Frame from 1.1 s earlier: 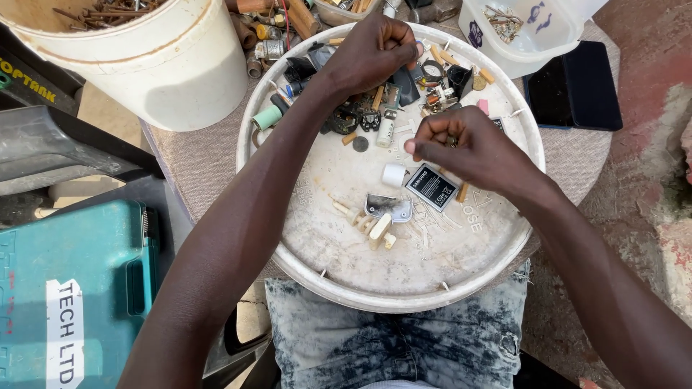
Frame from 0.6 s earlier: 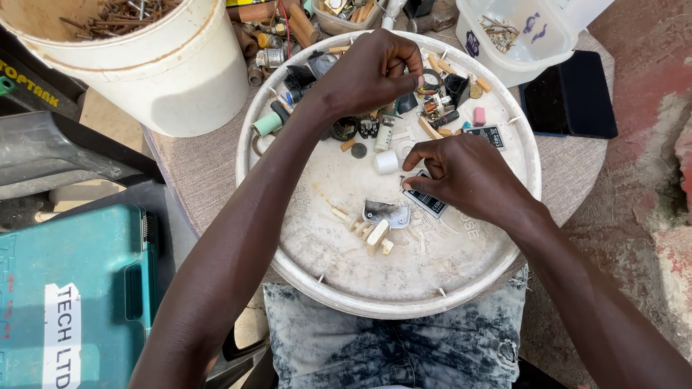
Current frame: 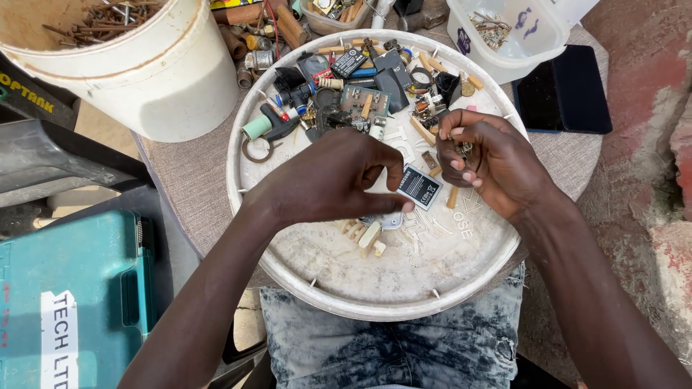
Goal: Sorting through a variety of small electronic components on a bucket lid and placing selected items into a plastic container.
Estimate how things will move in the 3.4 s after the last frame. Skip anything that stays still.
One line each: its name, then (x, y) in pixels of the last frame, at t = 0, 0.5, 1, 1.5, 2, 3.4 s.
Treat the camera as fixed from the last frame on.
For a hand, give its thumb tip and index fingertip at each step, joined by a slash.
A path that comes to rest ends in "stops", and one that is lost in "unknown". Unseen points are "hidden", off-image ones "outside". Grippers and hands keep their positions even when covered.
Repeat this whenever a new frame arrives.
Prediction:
silver metal plate: (387, 220) (377, 204) hidden hidden hidden hidden
black phone battery: (480, 132) (480, 132) (480, 132) (480, 132) (480, 132) (492, 170)
bunch of small screws: (465, 149) hidden hidden hidden (551, 160) hidden
left hand: (401, 206)/(394, 194) (371, 215)/(377, 197) (380, 122)/(375, 141) outside (426, 104)/(420, 106) (445, 132)/(455, 135)
right hand: (452, 133)/(434, 131) (448, 153)/(433, 154) (461, 151)/(443, 155) (467, 144)/(449, 149) (496, 154)/(491, 159) (483, 157)/(475, 161)

